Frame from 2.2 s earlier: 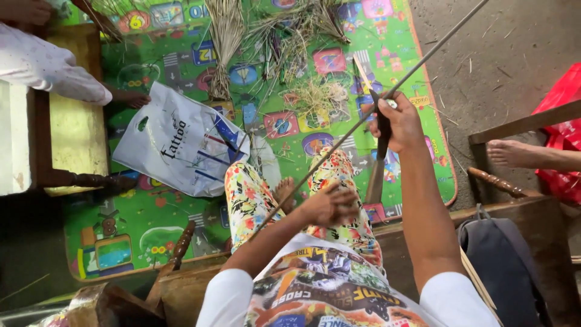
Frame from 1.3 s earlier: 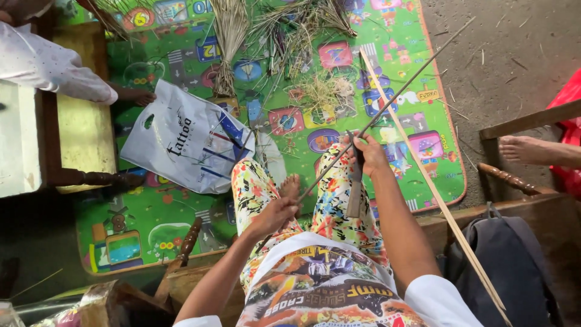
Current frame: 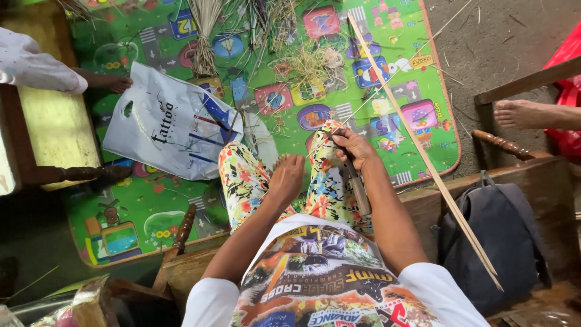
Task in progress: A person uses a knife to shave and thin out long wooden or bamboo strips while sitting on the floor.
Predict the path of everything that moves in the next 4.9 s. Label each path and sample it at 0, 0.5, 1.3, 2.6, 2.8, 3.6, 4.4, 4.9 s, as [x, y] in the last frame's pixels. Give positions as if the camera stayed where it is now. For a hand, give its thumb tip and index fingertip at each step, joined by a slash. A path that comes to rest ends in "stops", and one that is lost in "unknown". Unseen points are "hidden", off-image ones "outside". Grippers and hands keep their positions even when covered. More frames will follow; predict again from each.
knife with a dark handle: [354, 177] [356, 174] [352, 173] [356, 172] [356, 171] [373, 165] [359, 165] [346, 177]
long thin bamboo strip: [372, 97] [344, 123] [336, 130] [279, 171] [276, 171] [300, 149] [272, 159] [293, 150]
left hand: [296, 169]/[303, 166] [260, 200]/[268, 197] [298, 175]/[295, 165] [240, 199]/[241, 199] [268, 175]/[273, 174] [271, 166]/[279, 159] [280, 155]/[285, 158] [294, 149]/[300, 148]
right hand: [333, 138]/[334, 132] [335, 136]/[337, 132] [333, 135]/[335, 132] [339, 133]/[341, 129] [338, 133]/[340, 128] [356, 123]/[357, 115] [340, 124]/[341, 116] [319, 144]/[321, 131]

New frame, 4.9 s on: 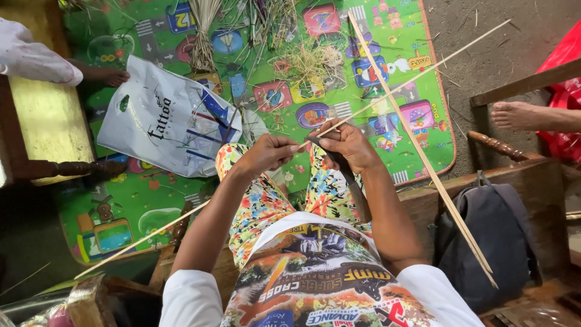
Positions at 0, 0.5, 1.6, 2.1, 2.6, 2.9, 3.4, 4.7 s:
knife with a dark handle: [349, 177] [382, 157] [390, 145] [368, 164] [418, 149] [455, 134] [347, 174] [431, 141]
long thin bamboo strip: [295, 149] [272, 162] [269, 160] [285, 154] [262, 168] [246, 172] [277, 156] [230, 183]
left hand: [296, 148]/[302, 147] [266, 165]/[274, 165] [253, 166]/[258, 172] [276, 159]/[278, 162] [245, 177]/[248, 182] [223, 181]/[228, 188] [297, 146]/[298, 149] [226, 187]/[232, 190]
right hand: [321, 144]/[324, 130] [365, 115]/[368, 103] [383, 95]/[384, 87] [350, 126]/[351, 114] [411, 99]/[414, 88] [468, 80]/[472, 74] [321, 138]/[322, 124] [430, 90]/[430, 81]

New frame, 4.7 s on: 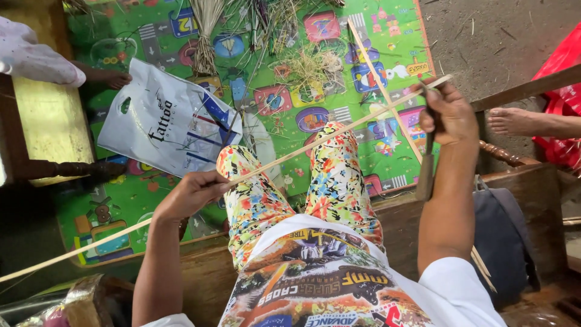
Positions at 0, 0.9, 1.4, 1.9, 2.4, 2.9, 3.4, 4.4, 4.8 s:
knife with a dark handle: [429, 144] [345, 174] [393, 152] [445, 130] [344, 172] [400, 157] [458, 136] [411, 149] [454, 136]
long thin bamboo strip: [231, 183] [246, 176] [235, 189] [203, 196] [258, 173] [271, 168] [222, 182] [245, 189] [221, 189]
left hand: [227, 187]/[233, 191] [304, 142]/[307, 143] [281, 161]/[287, 164] [245, 171]/[252, 170] [302, 143]/[307, 146] [280, 160]/[286, 165] [250, 166]/[254, 172] [279, 169]/[287, 174] [261, 165]/[263, 169]
right hand: [429, 94]/[428, 85] [321, 137]/[320, 124] [378, 107]/[377, 96] [444, 82]/[448, 71] [319, 139]/[317, 126] [381, 116]/[382, 104] [461, 86]/[464, 75] [399, 103]/[398, 92] [452, 83]/[457, 73]

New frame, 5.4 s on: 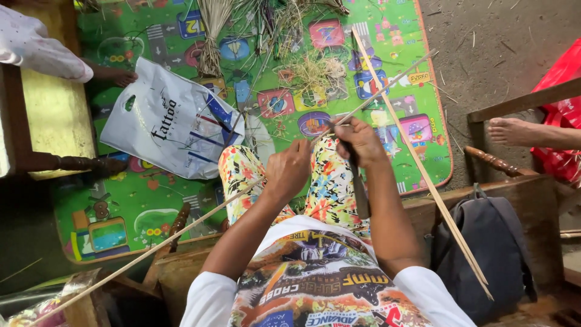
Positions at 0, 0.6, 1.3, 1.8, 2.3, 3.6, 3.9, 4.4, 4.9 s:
knife with a dark handle: [355, 170] [424, 141] [345, 179] [384, 154] [467, 133] hidden hidden hidden hidden
long thin bamboo strip: [243, 192] [222, 202] [247, 188] [239, 190] [220, 190] [302, 182] [354, 161] [316, 110] [318, 89]
long thin bamboo strip: [419, 165] [419, 165] [419, 165] [419, 165] [419, 165] [419, 165] [419, 165] [419, 165] [427, 153]
long thin bamboo strip: [417, 165] [417, 165] [417, 165] [417, 165] [417, 165] [417, 165] [417, 165] [417, 165] [426, 152]
left hand: [307, 150]/[306, 152] [277, 175]/[278, 179] [296, 148]/[302, 144] [286, 162]/[292, 157] [246, 170]/[254, 164] [314, 180]/[313, 183] [211, 208]/[204, 221] [239, 192]/[244, 191] [289, 176]/[293, 172]
right hand: [337, 129]/[337, 121] [426, 92]/[425, 90] [323, 141]/[323, 127] [375, 105]/[376, 98] [479, 83]/[484, 80] [398, 135]/[396, 135] [476, 110]/[477, 112] [427, 168]/[436, 161] [426, 223]/[429, 221]

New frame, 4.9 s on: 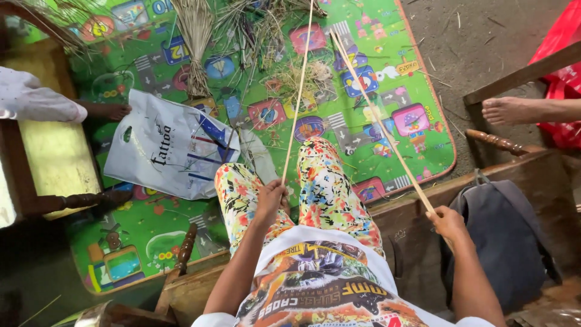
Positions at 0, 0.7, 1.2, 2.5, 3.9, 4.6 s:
long thin bamboo strip: [300, 95] [298, 94] [303, 98] [290, 114] [289, 119] [285, 121]
long thin bamboo strip: [396, 152] [391, 142] [389, 142] [361, 93] hidden [338, 109]
long thin bamboo strip: [393, 152] [386, 149] [335, 131] stops
left hand: [283, 185]/[287, 180] [283, 189]/[287, 183] [287, 192]/[290, 186] [270, 216]/[268, 209] [278, 180]/[279, 181] [253, 199]/[247, 205]
right hand: [430, 213]/[433, 211] [417, 208]/[420, 209] [398, 192]/[401, 191] [375, 78]/[371, 75] [288, 149]/[298, 135] [255, 195]/[259, 191]

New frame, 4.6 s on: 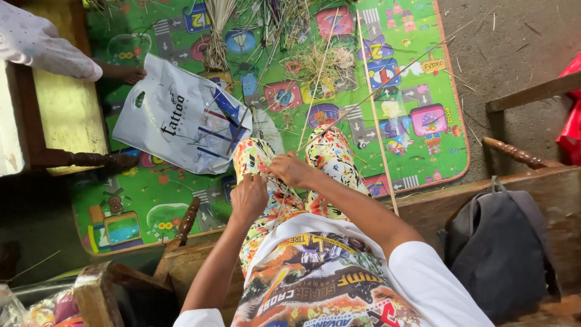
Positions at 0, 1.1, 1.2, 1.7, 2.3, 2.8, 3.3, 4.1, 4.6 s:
long thin bamboo strip: [311, 104] [311, 104] [311, 104] [311, 104] [311, 104] [311, 104] [311, 104] [349, 114] [351, 107]
long thin bamboo strip: [372, 95] [405, 86] [373, 98] [370, 110] [368, 105] [366, 103] [342, 89] [333, 97] [349, 109]
left hand: [266, 180]/[258, 186] [265, 178]/[269, 185] [268, 180]/[274, 190] [294, 173]/[292, 178] [284, 162]/[279, 147] [318, 172]/[318, 176] [303, 163]/[308, 163] [322, 161]/[318, 167] [336, 154]/[333, 155]
right hand: [268, 177]/[271, 174] [270, 176]/[275, 176] [274, 176]/[279, 176] [297, 167]/[299, 166] [299, 197]/[300, 197] [297, 215]/[291, 197] [301, 180]/[309, 177] [345, 143]/[341, 142] [340, 132]/[338, 128]

